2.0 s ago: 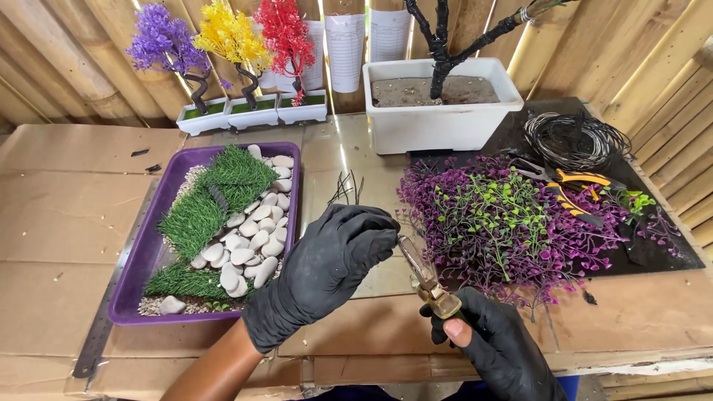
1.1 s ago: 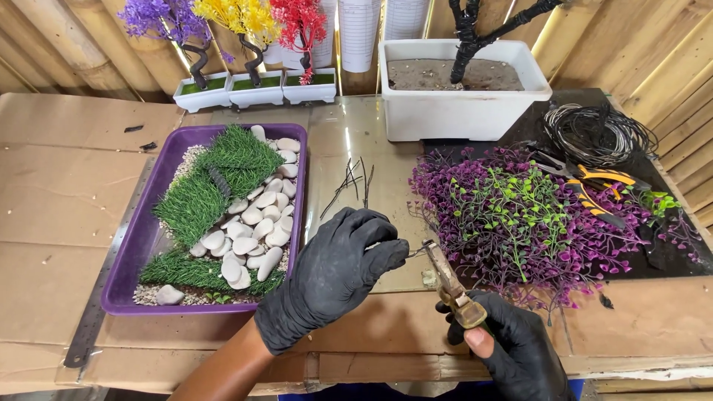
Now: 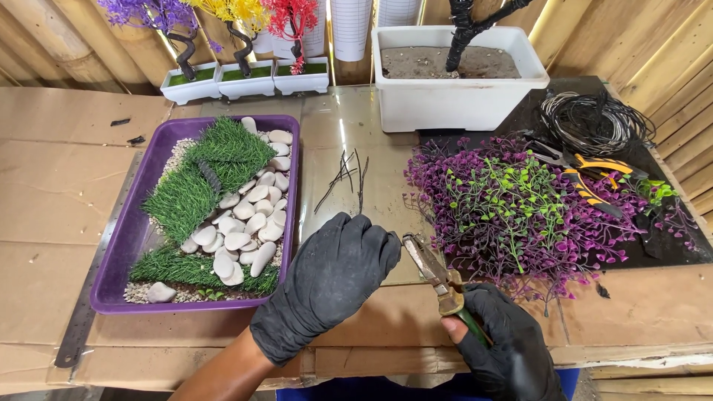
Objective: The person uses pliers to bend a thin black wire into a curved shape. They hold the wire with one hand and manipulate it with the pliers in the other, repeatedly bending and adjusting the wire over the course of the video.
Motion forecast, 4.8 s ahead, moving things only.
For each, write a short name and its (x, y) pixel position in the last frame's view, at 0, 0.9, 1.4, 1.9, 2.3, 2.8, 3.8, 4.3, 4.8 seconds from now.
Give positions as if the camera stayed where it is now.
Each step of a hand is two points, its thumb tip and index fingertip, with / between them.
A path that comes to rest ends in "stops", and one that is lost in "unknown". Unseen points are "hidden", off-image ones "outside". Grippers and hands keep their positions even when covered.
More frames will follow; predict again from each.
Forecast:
green-handled combination pliers: (448, 295) (454, 306) (451, 300) (451, 302) (452, 298) (451, 308) (445, 320) (456, 313) (419, 309)
short thin black wire: (402, 242) (406, 252) (404, 252) (409, 250) (409, 245) (410, 252) (398, 263) (385, 256) (399, 240)
left hand: (367, 244)/(377, 250) (387, 262)/(397, 258) (388, 256)/(389, 251) (394, 262)/(394, 259) (394, 257)/(397, 254) (395, 262)/(395, 259) (390, 259)/(404, 222) (381, 242)/(385, 229) (384, 242)/(388, 236)
right hand: (449, 319)/(451, 304) (460, 329)/(449, 297) (453, 329)/(451, 301) (451, 324)/(449, 311) (451, 319)/(453, 305) (454, 329)/(447, 320) (455, 340)/(455, 344) (466, 337)/(446, 316) (455, 327)/(406, 347)

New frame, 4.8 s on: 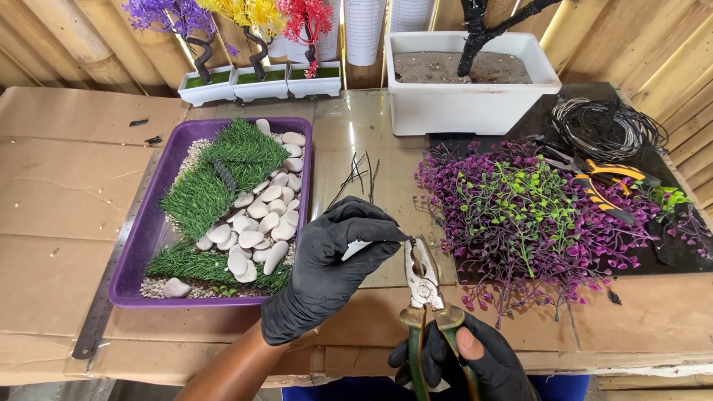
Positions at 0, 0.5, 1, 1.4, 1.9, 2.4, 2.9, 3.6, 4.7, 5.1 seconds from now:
green-handled combination pliers: (429, 309) (437, 298) (441, 293) (440, 284) (443, 228) (428, 191) (438, 200) (434, 209) stops
short thin black wire: (410, 239) (413, 231) (414, 228) (412, 219) (409, 161) (387, 137) (394, 148) (389, 160) stops
left hand: (396, 241)/(401, 235) (390, 237)/(393, 228) (384, 245)/(397, 228) (376, 247)/(395, 222) (385, 183)/(397, 171) (377, 152)/(382, 159) (379, 169)/(383, 155) (383, 166)/(385, 168) (375, 171)/(380, 165) (374, 174)/(381, 167)
right hand: (465, 327)/(415, 346) (441, 321)/(439, 332) (448, 316)/(432, 302) (440, 305)/(442, 304) (448, 248)/(453, 252) (437, 209)/(457, 218) (449, 216)/(440, 223) (443, 227)/(439, 227) (440, 224)/(435, 226) (447, 221)/(429, 227)

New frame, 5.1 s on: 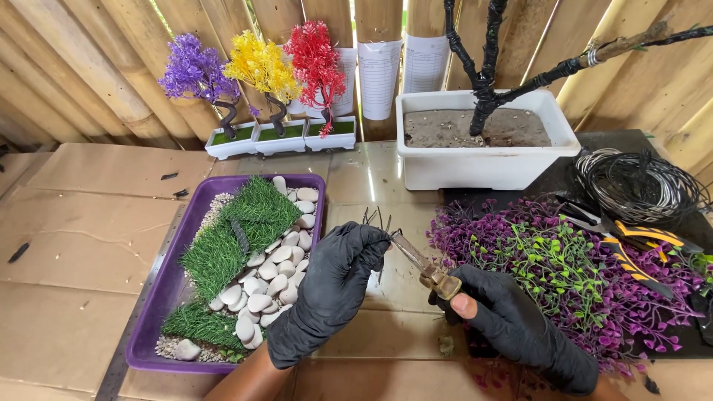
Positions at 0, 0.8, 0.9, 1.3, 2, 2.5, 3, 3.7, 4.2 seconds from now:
right hand: (455, 297)/(438, 297) (446, 299)/(441, 298) (446, 299)/(444, 300) (449, 298)/(444, 297) (445, 301)/(445, 306) (442, 301)/(460, 308) (446, 298)/(452, 305) (452, 299)/(448, 307) (454, 299)/(459, 312)

